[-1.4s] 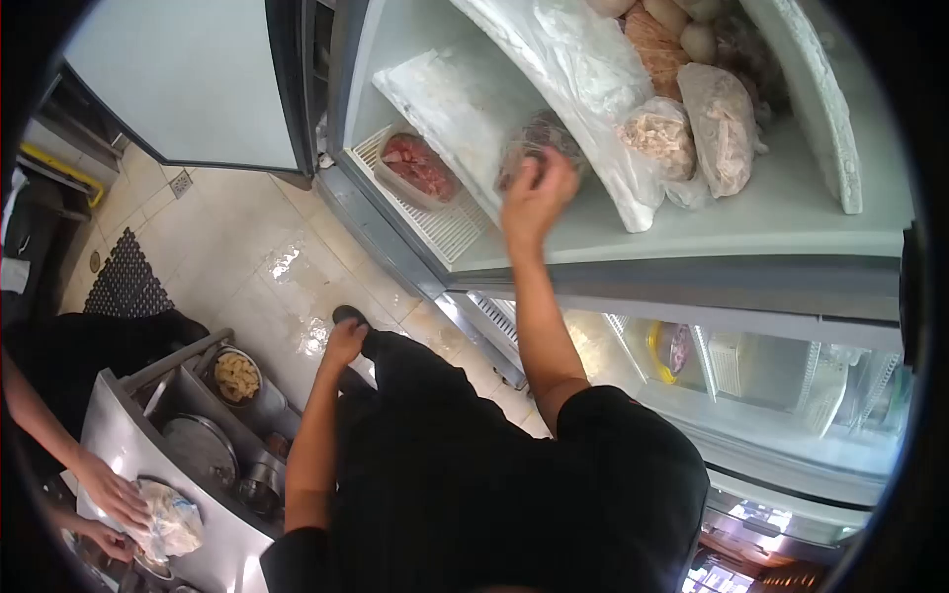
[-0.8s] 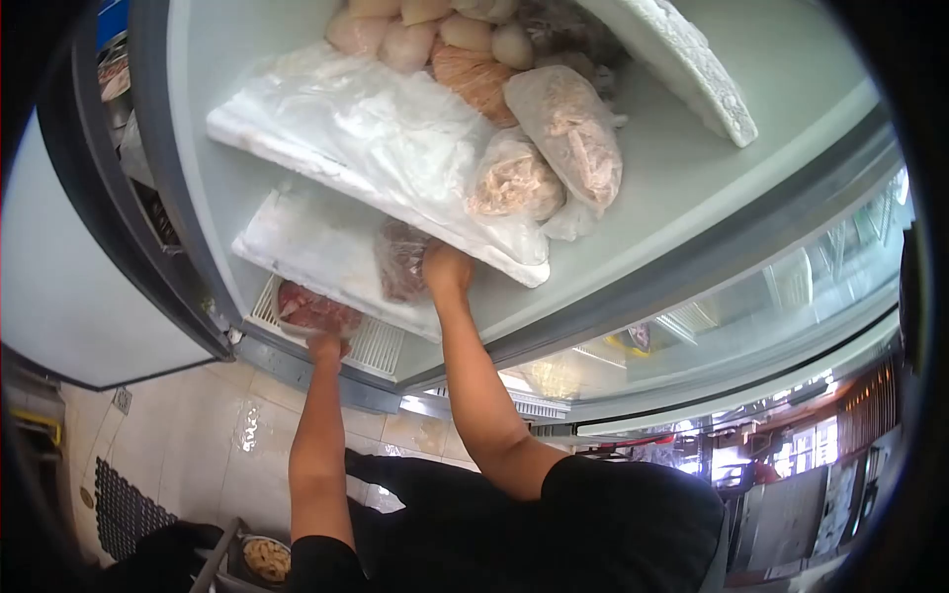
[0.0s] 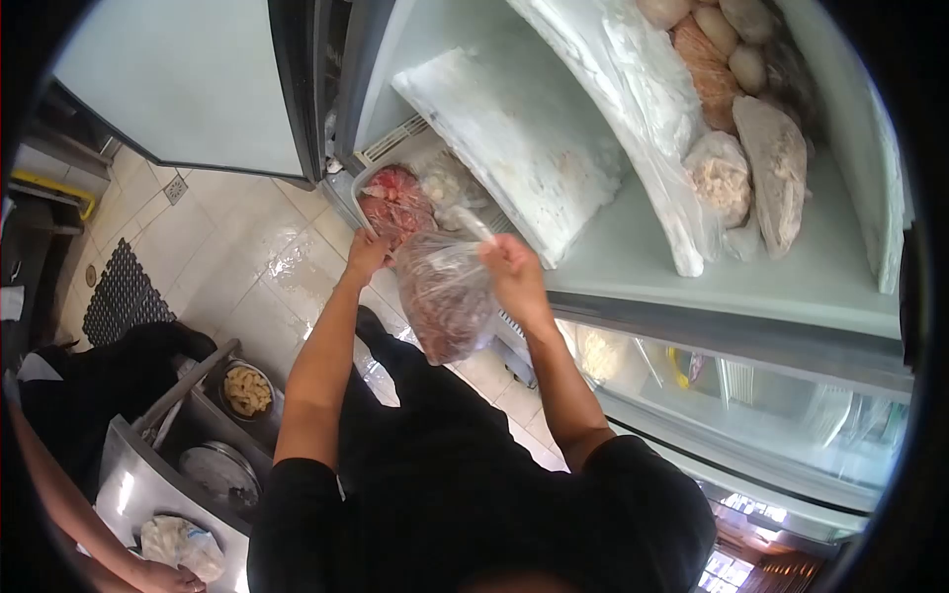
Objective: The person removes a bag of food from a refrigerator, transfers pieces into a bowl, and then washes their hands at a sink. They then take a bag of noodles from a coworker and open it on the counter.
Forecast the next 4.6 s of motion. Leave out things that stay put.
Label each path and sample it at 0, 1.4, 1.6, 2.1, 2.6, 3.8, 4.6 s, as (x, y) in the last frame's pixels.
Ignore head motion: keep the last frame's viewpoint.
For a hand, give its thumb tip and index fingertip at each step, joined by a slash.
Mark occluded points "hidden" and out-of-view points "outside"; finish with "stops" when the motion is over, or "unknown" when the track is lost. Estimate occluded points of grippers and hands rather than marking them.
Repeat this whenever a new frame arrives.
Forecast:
clear bag of dark meat: (446, 294) (449, 149) (449, 149) hidden hidden hidden hidden
left hand: (391, 236)/(378, 238) (372, 345)/(367, 343) (299, 404)/(288, 400) (317, 470)/(308, 469) (274, 436)/(266, 439) (242, 452)/(238, 443) outside
right hand: (486, 246)/(481, 253) (397, 330)/(406, 332) (351, 316)/(357, 312) (155, 247)/(152, 241) (62, 127)/(64, 121) (80, 267)/(70, 247) (139, 348)/(130, 336)

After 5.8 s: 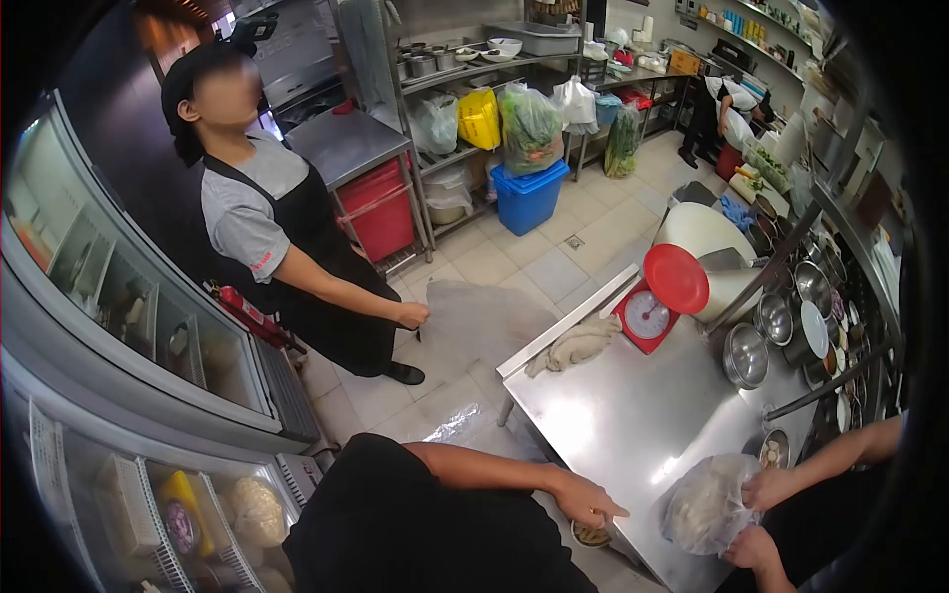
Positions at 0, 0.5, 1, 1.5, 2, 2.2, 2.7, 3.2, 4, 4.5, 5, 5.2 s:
left hand: (600, 521)/(626, 511) (662, 443)/(704, 385) (590, 508)/(609, 490) (595, 515)/(606, 495) (600, 524)/(613, 498) (612, 531)/(622, 502) (750, 524)/(777, 493) (690, 521)/(695, 518) (671, 504)/(677, 503) (668, 496)/(676, 496) stops
right hand: (725, 556)/(729, 551) (726, 555)/(730, 550) (727, 549)/(727, 541) (738, 555)/(740, 550) outside outside outside (745, 546)/(751, 535) (694, 520)/(718, 498) (685, 499)/(699, 485) (718, 508)/(724, 500) (701, 508)/(712, 498)

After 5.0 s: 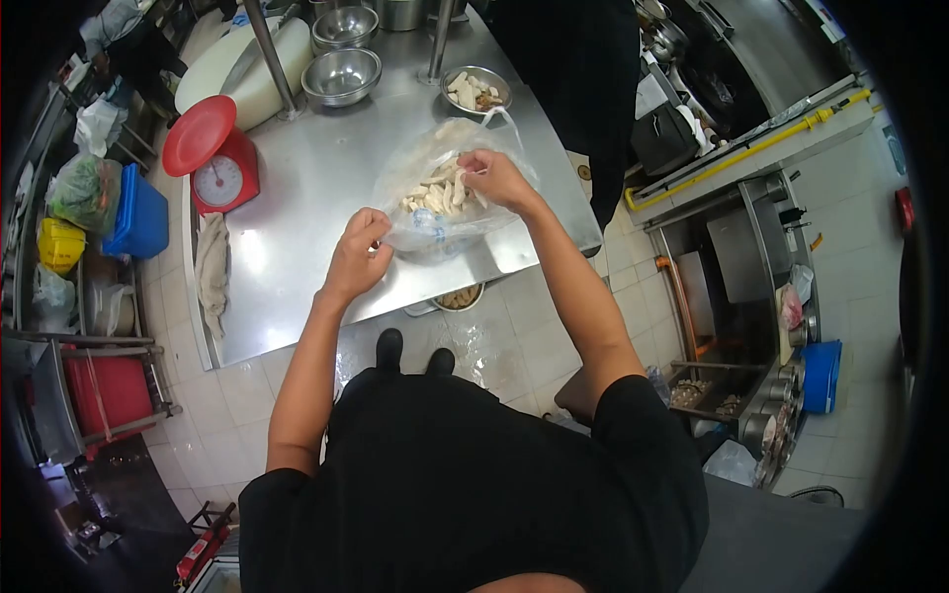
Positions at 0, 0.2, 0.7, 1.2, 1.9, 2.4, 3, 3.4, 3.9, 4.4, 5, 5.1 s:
clear bag of pale food strips: (445, 190) (449, 189) (441, 192) (446, 189) (447, 189) (453, 190) (452, 182) (459, 183) (444, 191) (546, 265) (607, 371) (618, 368)
handful of pale food strips: hidden hidden (456, 182) (486, 164) (530, 80) (483, 87) (475, 76) hidden hidden hidden hidden hidden
left hand: (384, 245)/(390, 230) (385, 246)/(391, 232) (380, 247)/(384, 233) (377, 246)/(382, 232) (364, 221)/(369, 208) (387, 252)/(375, 243) (409, 214)/(401, 202) (423, 182)/(417, 182) (384, 196)/(377, 169) (414, 226)/(417, 210) (626, 325)/(627, 315) (635, 332)/(638, 321)
right hand: (463, 182)/(462, 170) (450, 201)/(449, 183) (449, 172)/(446, 170) (481, 139)/(468, 134) (538, 64)/(510, 59) (492, 71)/(490, 72) (445, 216)/(433, 163) (472, 239)/(469, 166) (423, 192)/(421, 187) (629, 234)/(610, 225) (665, 379)/(655, 373) (669, 381)/(660, 374)

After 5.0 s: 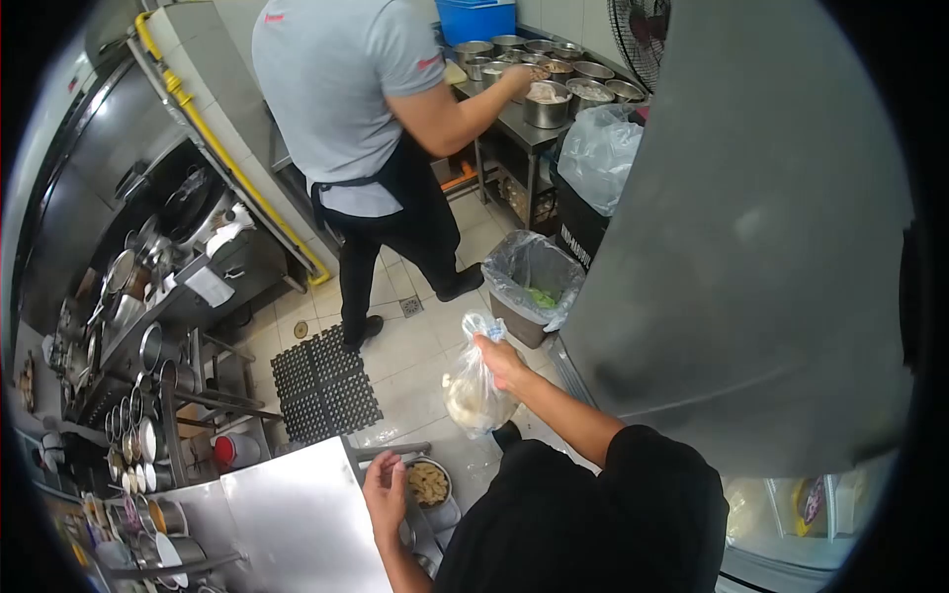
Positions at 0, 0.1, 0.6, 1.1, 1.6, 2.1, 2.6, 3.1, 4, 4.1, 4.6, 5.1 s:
clear bag of pale food strips: (477, 388) (473, 366) (410, 293) (324, 183) (298, 97) (321, 47) (322, 59) (298, 106) (313, 76) (315, 69) (333, 62) (317, 88)
left hand: (401, 464)/(392, 453) (410, 438)/(400, 425) (374, 361)/(367, 353) (298, 274)/(297, 274) (280, 199)/(279, 200) (301, 115)/(303, 115) (309, 96)/(296, 92) (293, 107)/(292, 103) (302, 69)/(306, 66) (304, 65)/(307, 62) (319, 53)/(320, 54) (303, 81)/(304, 81)
right hand: (476, 335)/(471, 341) (480, 316)/(475, 324) (420, 260)/(406, 260) (342, 164)/(333, 163) (314, 79)/(307, 77) (332, 40)/(326, 38) (326, 51)/(323, 51) (290, 90)/(289, 94) (319, 78)/(324, 69) (323, 70)/(333, 61) (362, 46)/(369, 52) (428, 51)/(432, 51)

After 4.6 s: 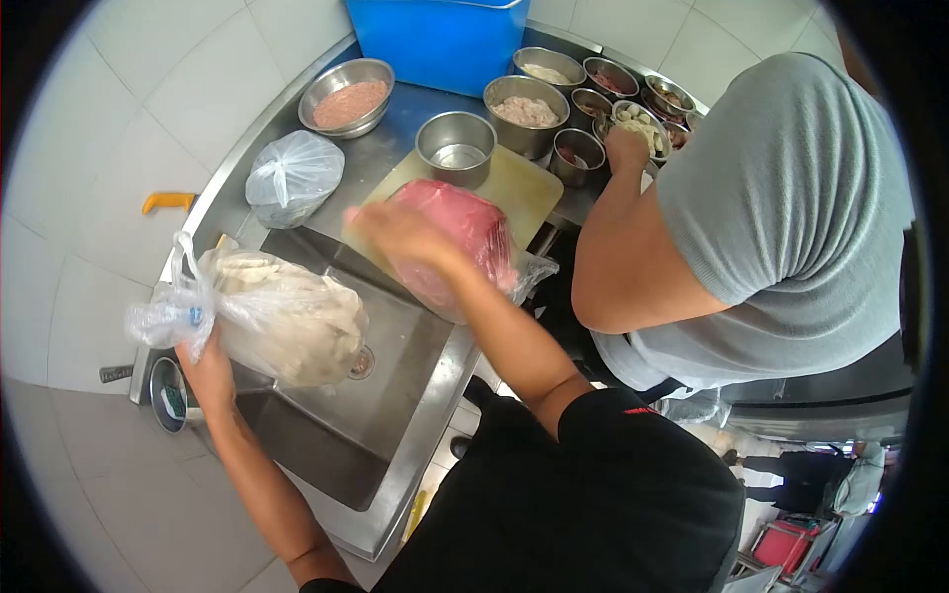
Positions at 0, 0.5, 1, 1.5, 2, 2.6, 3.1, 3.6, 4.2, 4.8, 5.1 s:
clear bag of pale food strips: (277, 316) (273, 382) (267, 395) (272, 365) (312, 195) (321, 203) (289, 235) (335, 181) (403, 70) (434, 75) (432, 72)
small steel pot: (455, 148) (441, 137) (420, 129) (454, 127) (500, 157) (465, 139) (434, 95) (437, 94) (434, 104) (432, 113) (432, 113)
left hand: (210, 317)/(204, 308) (222, 392)/(218, 381) (222, 409)/(217, 399) (222, 352)/(222, 344) (253, 157)/(253, 150) (265, 154)/(263, 149) (242, 190)/(239, 183) (294, 125)/(293, 121) (431, 49)/(441, 31) (435, 115)/(420, 93) (370, 201)/(363, 188)
right hand: (349, 224)/(361, 221) (481, 149)/(482, 145) (454, 146)/(451, 138) (489, 147)/(488, 147) (529, 168)/(533, 175) (490, 145)/(490, 153) (441, 112)/(445, 112) (444, 114)/(452, 108) (418, 63)/(428, 39) (452, 91)/(458, 69) (447, 77)/(448, 73)

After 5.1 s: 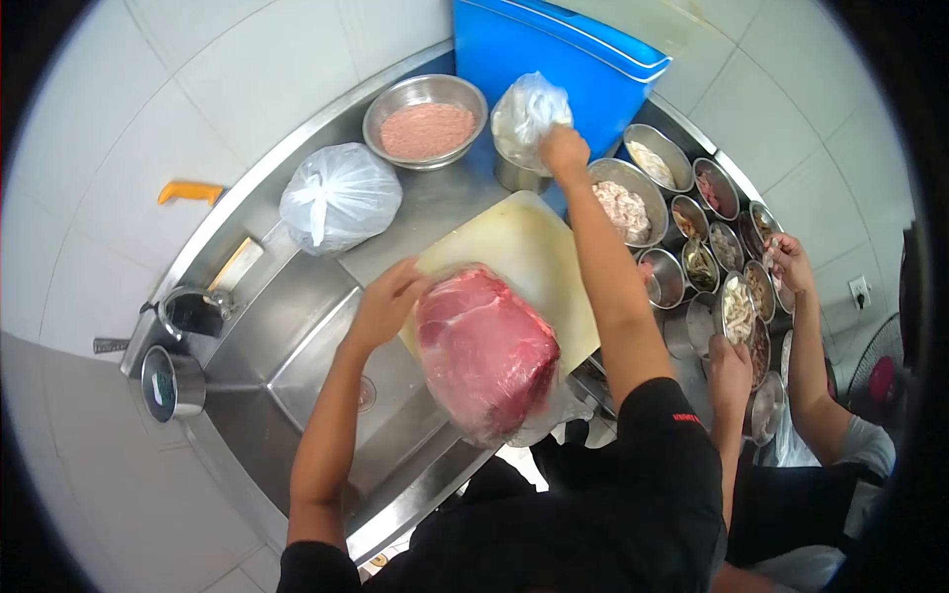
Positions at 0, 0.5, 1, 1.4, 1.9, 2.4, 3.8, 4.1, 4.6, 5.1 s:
left hand: (416, 289)/(413, 264) (348, 414)/(339, 394) (310, 443)/(294, 428) (249, 450)/(247, 437) (228, 327)/(236, 318) (263, 330)/(244, 293) (322, 441)/(295, 406) (312, 414)/(279, 382) (342, 236)/(311, 204) (322, 156)/(316, 153)
right hand: (548, 142)/(550, 137) (531, 163)/(557, 130) (243, 336)/(263, 332) (207, 307)/(211, 298) (244, 372)/(247, 376) (352, 442)/(353, 435) (542, 562)/(546, 550) (552, 552)/(549, 545) (608, 489)/(601, 497) (604, 489)/(598, 497)

